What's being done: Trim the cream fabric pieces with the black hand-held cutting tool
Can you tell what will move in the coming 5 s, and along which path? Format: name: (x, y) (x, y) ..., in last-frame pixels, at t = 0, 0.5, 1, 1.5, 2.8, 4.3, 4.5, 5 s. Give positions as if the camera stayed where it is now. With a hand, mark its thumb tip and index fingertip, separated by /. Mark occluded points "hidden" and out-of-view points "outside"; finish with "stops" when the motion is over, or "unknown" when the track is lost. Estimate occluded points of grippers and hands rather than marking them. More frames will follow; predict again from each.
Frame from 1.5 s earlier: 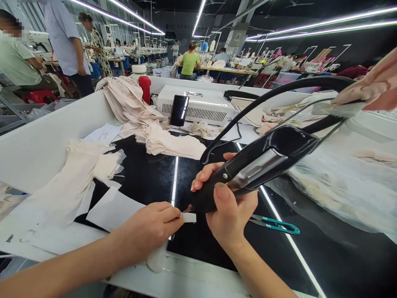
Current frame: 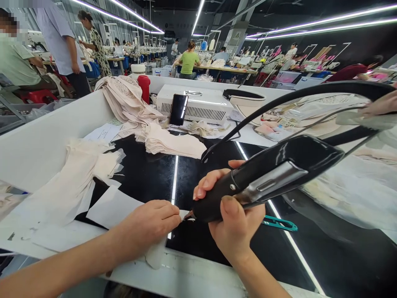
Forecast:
black hand-held cutting tool: (268, 176) (277, 176) (283, 182) (293, 201) (251, 168) (234, 161) (234, 160) (223, 155)
cream fabric piece: (126, 212) (126, 212) (130, 210) (130, 203) (141, 206) (141, 206) stops
left hand: (170, 221)/(183, 224) (170, 220)/(181, 225) (147, 226)/(166, 229) (153, 216)/(168, 217) (177, 267)/(180, 222) (172, 265)/(174, 224) (172, 265)/(173, 224) (161, 229)/(171, 216)
right hand: (223, 192)/(231, 166) (232, 189)/(241, 166) (226, 194)/(241, 169) (225, 210)/(245, 183) (203, 180)/(219, 163) (190, 175)/(207, 160) (191, 171)/(207, 157) (185, 167)/(202, 157)

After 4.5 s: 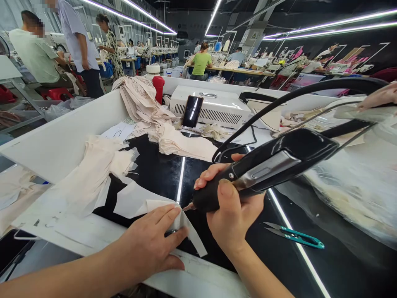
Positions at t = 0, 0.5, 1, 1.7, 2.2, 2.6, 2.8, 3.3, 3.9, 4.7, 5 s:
black hand-held cutting tool: (265, 168) (251, 162) (316, 180) (332, 200) (341, 203) (342, 203) (342, 203) (334, 195) (295, 179) (301, 188) (300, 190)
cream fabric piece: (152, 205) (155, 203) (177, 209) (176, 202) (178, 197) (178, 199) (178, 199) (179, 200) (185, 215) (186, 226) (185, 230)
left hand: (182, 269)/(185, 228) (174, 231)/(184, 220) (169, 221)/(173, 217) (200, 235)/(199, 239) (189, 227)/(196, 224) (187, 229)/(196, 224) (186, 229)/(197, 225) (184, 228)/(198, 226) (186, 228)/(199, 226) (191, 242)/(192, 229) (180, 239)/(188, 226)
right hand: (214, 175)/(232, 163) (208, 171)/(225, 162) (257, 190)/(266, 170) (267, 209)/(274, 181) (265, 211)/(276, 183) (265, 213)/(277, 184) (264, 212)/(276, 182) (265, 203)/(273, 177) (243, 186)/(254, 170) (243, 201)/(255, 174) (246, 202)/(257, 175)

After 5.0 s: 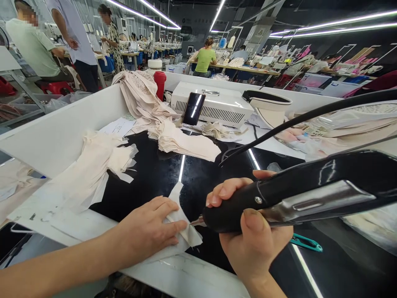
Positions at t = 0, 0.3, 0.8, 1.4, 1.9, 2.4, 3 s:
black hand-held cutting tool: (304, 192) (290, 177) (268, 168) (289, 178) (295, 179) (274, 167) (260, 158)
cream fabric piece: (182, 228) (182, 226) (184, 226) (168, 240) (168, 240) (170, 240) (173, 237)
left hand: (177, 237)/(185, 224) (178, 239)/(186, 223) (181, 239)/(188, 225) (168, 202)/(178, 208) (168, 220)/(177, 215) stops
right hand: (246, 203)/(258, 175) (236, 188)/(250, 167) (221, 176)/(235, 160) (231, 192)/(242, 168) (232, 194)/(243, 170) (220, 180)/(233, 161) (215, 169)/(231, 155)

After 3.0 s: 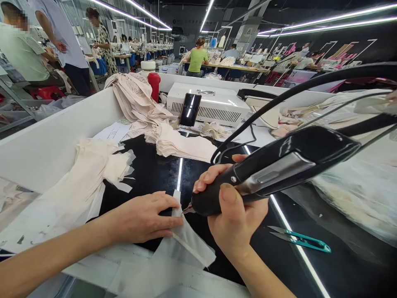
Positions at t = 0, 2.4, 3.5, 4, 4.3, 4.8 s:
black hand-held cutting tool: (273, 170) outside stops
cream fabric piece: (177, 248) (193, 288) (177, 284) (174, 283) stops
teal thread snips: (302, 240) hidden (222, 270) (216, 265) (212, 262) (210, 261)
left hand: (171, 230)/(182, 223) (237, 275)/(212, 258) (210, 272)/(206, 274) (206, 266)/(203, 271) (208, 268)/(203, 272) (206, 269)/(206, 274)

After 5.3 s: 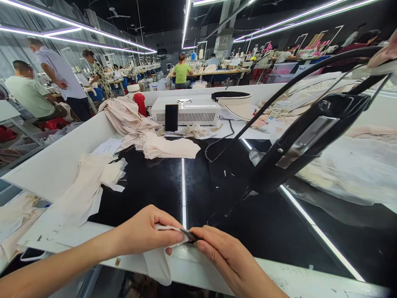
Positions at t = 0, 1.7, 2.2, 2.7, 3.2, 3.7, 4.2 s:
cream fabric piece: (159, 255) (176, 259) (186, 217) (165, 183) (167, 146) (171, 148) (171, 149)
teal thread snips: (190, 236) hidden (239, 199) hidden hidden hidden hidden
left hand: (185, 239)/(188, 246) (188, 261)/(190, 267) (190, 232)/(192, 228) (152, 165)/(152, 169) (152, 135)/(155, 137) (145, 148)/(157, 145) (164, 141)/(168, 140)

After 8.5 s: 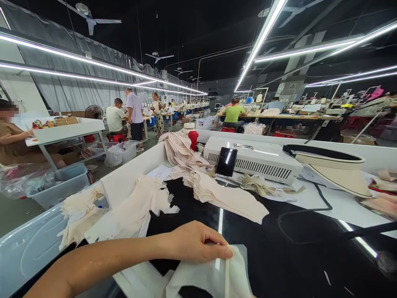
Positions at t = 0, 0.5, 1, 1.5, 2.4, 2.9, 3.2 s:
black hand-held cutting tool: hidden hidden hidden (396, 253) (344, 233) (337, 234) (333, 233)
cream fabric piece: (214, 275) (238, 284) outside outside outside stops
left hand: (231, 254)/(229, 256) (238, 291)/(232, 291) (231, 297)/outside outside outside outside outside

